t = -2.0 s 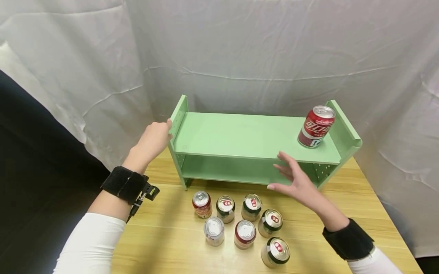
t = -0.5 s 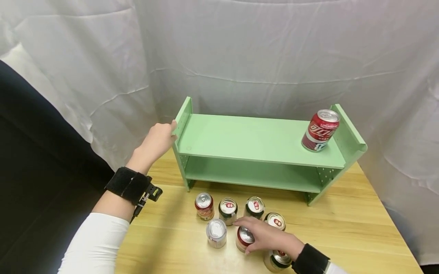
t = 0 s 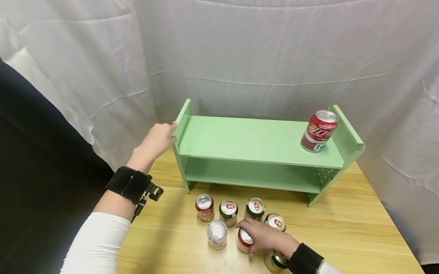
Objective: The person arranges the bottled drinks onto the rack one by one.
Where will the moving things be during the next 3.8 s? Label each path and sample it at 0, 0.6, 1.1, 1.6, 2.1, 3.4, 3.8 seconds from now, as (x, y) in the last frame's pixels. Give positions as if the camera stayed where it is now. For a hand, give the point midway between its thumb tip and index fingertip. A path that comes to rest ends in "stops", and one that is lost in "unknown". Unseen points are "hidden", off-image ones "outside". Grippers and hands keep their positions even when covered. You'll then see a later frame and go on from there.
red cola can with purple band: (245, 240) (245, 239) (243, 238) (248, 237) (251, 229) (273, 195) (282, 182)
right hand: (244, 241) (244, 239) (243, 237) (248, 235) (250, 227) (273, 193) (282, 177)

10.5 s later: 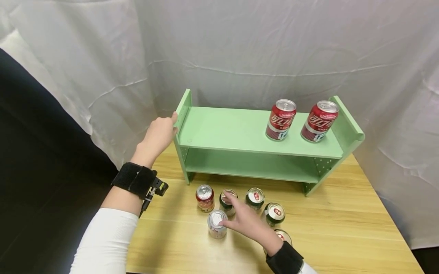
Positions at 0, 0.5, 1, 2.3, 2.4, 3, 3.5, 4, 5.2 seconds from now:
white Coca-Cola can: (217, 225) (216, 223) (215, 223) (217, 223) (217, 223) (221, 218) (222, 211) (230, 198) (242, 152)
right hand: (223, 207) (216, 218) (215, 220) (216, 222) (217, 222) (220, 218) (220, 209) (227, 195) (240, 147)

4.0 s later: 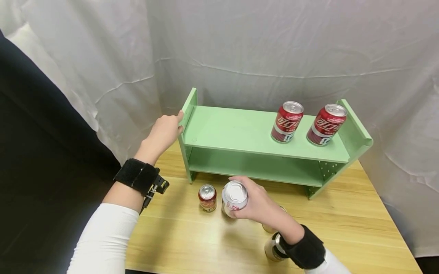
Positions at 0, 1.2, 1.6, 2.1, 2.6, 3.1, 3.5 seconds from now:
white Coca-Cola can: (235, 199) (248, 153) (246, 140) (244, 136) (244, 132) (244, 129) (244, 125)
right hand: (231, 196) (246, 148) (243, 135) (244, 131) (244, 127) (244, 124) (243, 120)

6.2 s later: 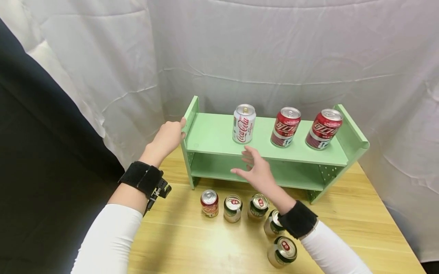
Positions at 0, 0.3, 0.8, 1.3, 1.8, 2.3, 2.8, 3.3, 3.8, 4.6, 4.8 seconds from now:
red cola can with yellow band: (210, 203) (210, 203) (210, 203) (206, 201) (206, 202) (205, 205) (206, 208) (203, 208) (207, 193) (213, 162) (214, 157)
right hand: (240, 158) (224, 179) (209, 200) (208, 200) (208, 202) (206, 206) (206, 208) (204, 208) (206, 193) (213, 160) (214, 154)

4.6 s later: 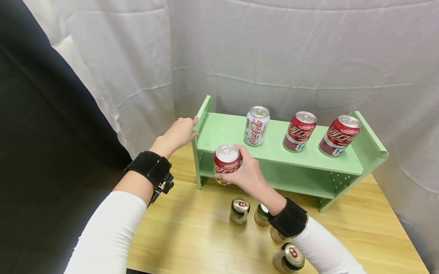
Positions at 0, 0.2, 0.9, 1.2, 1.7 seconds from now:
red cola can with yellow band: (226, 164) (228, 158) (228, 140) (227, 137) (222, 133)
right hand: (225, 161) (226, 155) (227, 136) (225, 133) (222, 128)

